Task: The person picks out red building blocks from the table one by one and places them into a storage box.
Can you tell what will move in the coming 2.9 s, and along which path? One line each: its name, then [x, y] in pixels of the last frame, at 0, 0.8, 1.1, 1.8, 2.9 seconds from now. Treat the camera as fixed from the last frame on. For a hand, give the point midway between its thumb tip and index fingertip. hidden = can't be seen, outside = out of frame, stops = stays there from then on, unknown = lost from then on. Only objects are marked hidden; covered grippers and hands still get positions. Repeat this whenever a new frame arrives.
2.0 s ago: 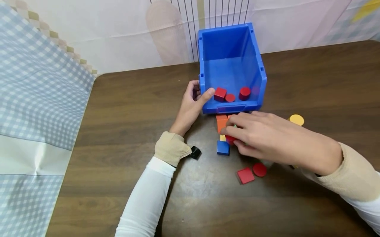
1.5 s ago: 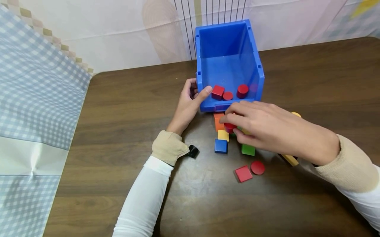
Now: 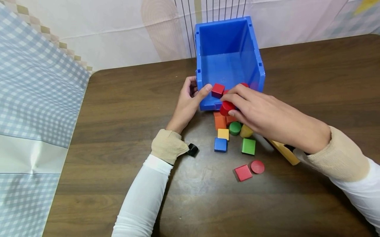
red cylinder block: [227, 108] [223, 103] [223, 103] [222, 100] [221, 88]
right hand: [227, 110] [224, 105] [225, 104] [225, 101] [223, 89]

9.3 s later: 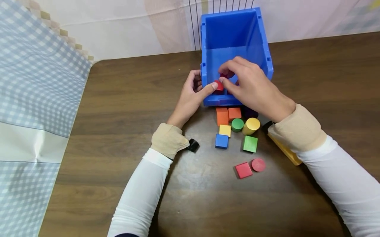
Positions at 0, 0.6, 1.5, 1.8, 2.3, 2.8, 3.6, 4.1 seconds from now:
right hand: [222, 78] [223, 84] [226, 95] [229, 98] [239, 100] [243, 114] [245, 133] [248, 137]

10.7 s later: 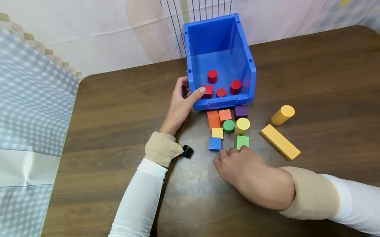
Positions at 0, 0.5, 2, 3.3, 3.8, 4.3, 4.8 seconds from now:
right hand: [231, 172] [230, 173] [228, 167] [228, 155] [227, 154] [224, 154] [226, 147]

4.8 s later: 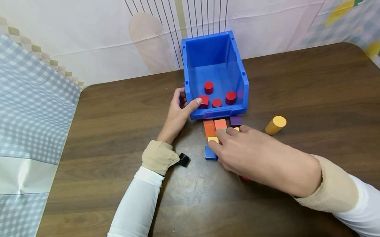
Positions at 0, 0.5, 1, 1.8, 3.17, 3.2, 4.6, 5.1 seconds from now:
flat red square block: hidden [219, 136] [219, 129] [218, 118] [224, 99] [223, 98] [225, 89] [221, 91]
right hand: [221, 155] [219, 146] [219, 142] [221, 134] [222, 114] [222, 114] [222, 99] [216, 102]

